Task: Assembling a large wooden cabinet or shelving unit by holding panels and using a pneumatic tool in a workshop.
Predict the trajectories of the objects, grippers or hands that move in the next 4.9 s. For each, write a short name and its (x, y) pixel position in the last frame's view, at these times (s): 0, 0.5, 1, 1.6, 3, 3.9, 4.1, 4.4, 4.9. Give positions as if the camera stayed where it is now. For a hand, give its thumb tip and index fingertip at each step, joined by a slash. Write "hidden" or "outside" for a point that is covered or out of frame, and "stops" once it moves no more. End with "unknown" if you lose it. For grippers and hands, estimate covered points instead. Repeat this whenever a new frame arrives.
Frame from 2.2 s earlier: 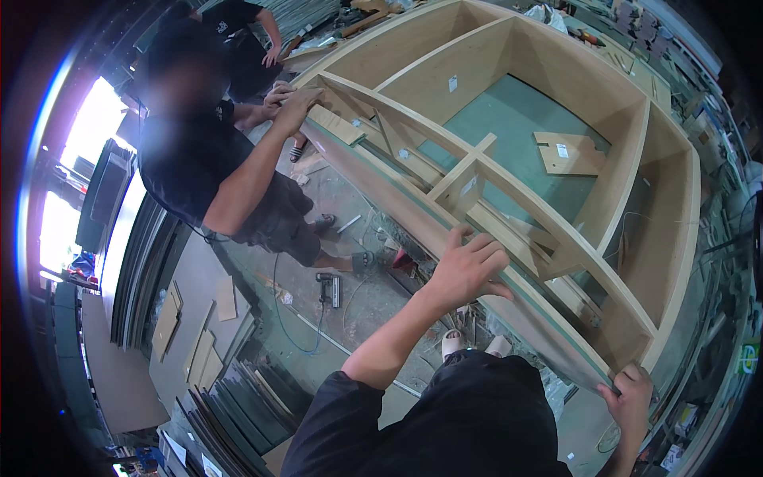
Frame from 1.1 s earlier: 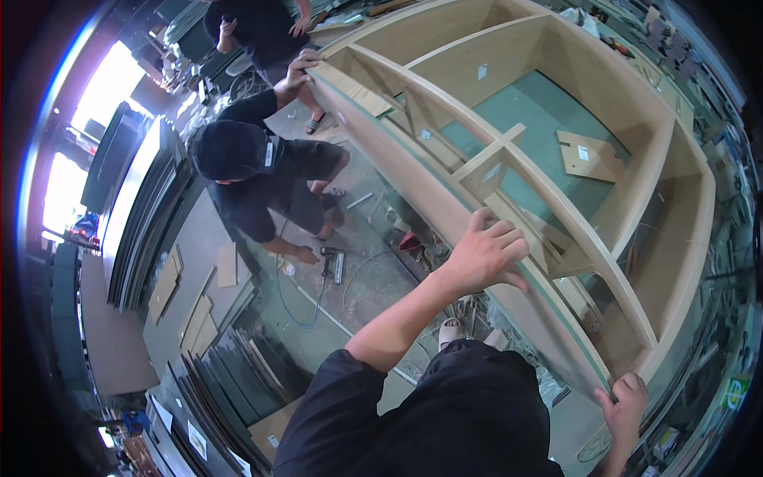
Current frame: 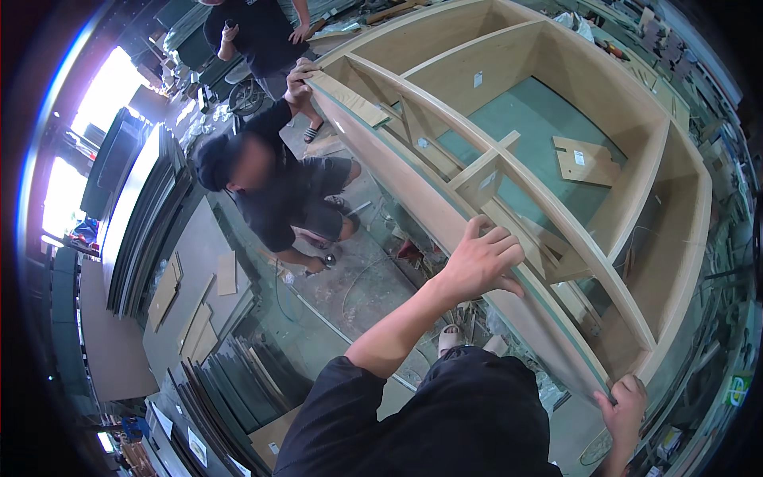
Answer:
left hand: (520, 297)/(513, 261) (515, 294)/(509, 261) (508, 295)/(505, 263) (502, 298)/(498, 267) (501, 299)/(497, 265) (502, 297)/(500, 265) (504, 298)/(501, 265) (502, 297)/(498, 264) (495, 302)/(490, 268)
right hand: (595, 399)/(615, 400) (594, 401)/(612, 399) (591, 402)/(610, 402) (587, 405)/(604, 405) (586, 406)/(604, 407) (587, 404)/(606, 404) (588, 405)/(605, 403) (589, 405)/(607, 404) (584, 411)/(603, 409)

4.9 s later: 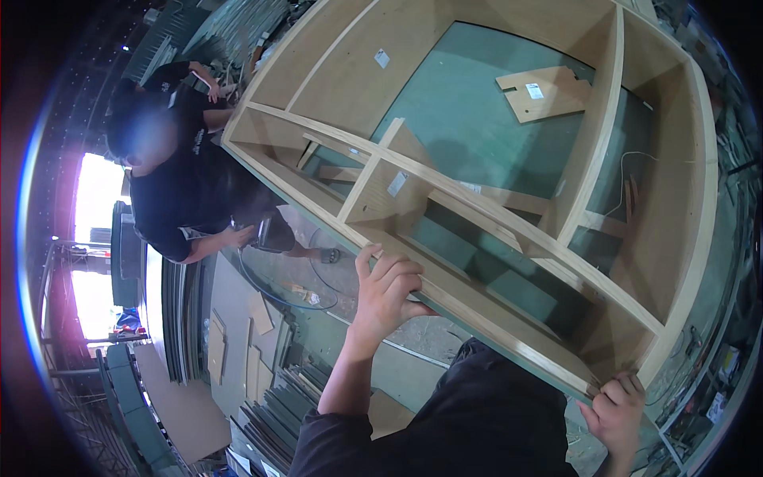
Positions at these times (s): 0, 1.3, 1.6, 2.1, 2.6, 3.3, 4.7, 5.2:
long wooden panel with green edge: (355, 247) (396, 260) (399, 258) (400, 250) (403, 248) (395, 250) (378, 252) (379, 254)
left hand: (439, 314)/(416, 285) (552, 369)/(551, 341) (553, 367)/(552, 339) (557, 362)/(558, 335) (560, 363)/(560, 334) (555, 365)/(559, 339) (546, 371)/(554, 341) (548, 369)/(557, 340)
right hand: (578, 410)/(599, 408) (589, 390)/(613, 390) (590, 388)/(614, 389) (591, 386)/(613, 394) (592, 385)/(615, 392) (593, 391)/(615, 392) (582, 396)/(607, 397) (588, 392)/(611, 394)

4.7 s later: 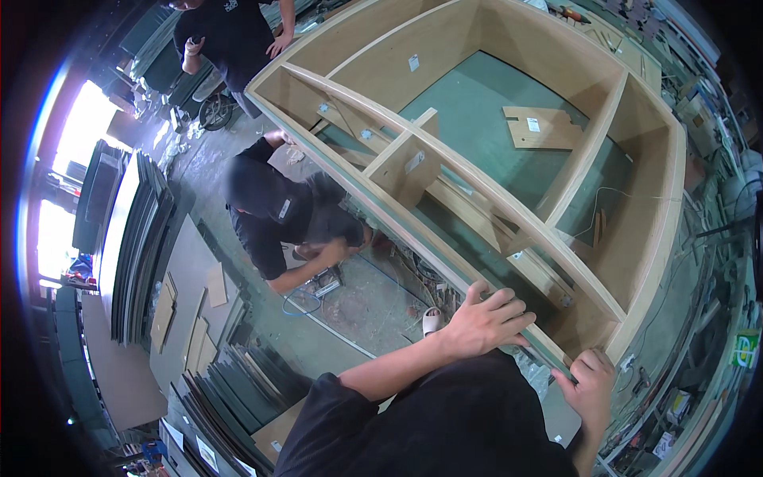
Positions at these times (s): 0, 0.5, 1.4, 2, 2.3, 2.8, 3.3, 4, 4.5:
right hand: (552, 376)/(576, 377) (557, 374)/(579, 375) (557, 376)/(580, 374) (557, 375)/(579, 375) (558, 375)/(581, 376) (557, 375)/(578, 376) (553, 380)/(575, 380) (569, 389)/(586, 382) (567, 385)/(582, 380)

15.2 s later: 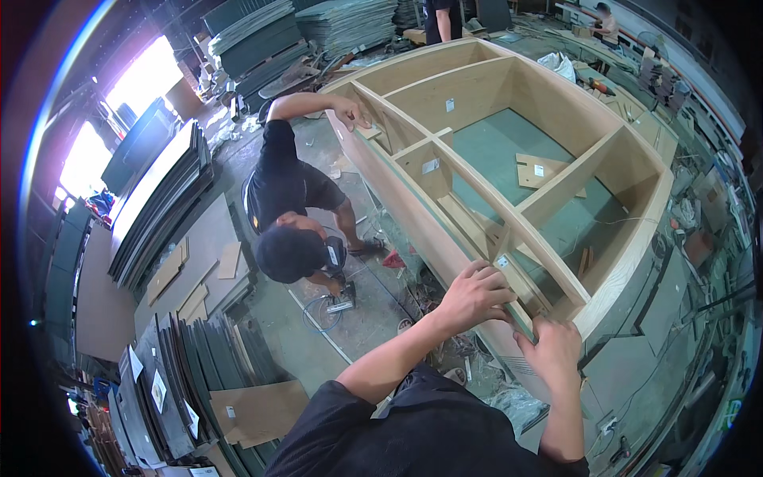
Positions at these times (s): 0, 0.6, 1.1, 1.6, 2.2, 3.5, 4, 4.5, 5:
long wooden panel with green edge: (412, 218) (413, 218) (413, 218) (414, 217) (414, 218) (413, 215) (414, 211) (415, 208) (428, 206)

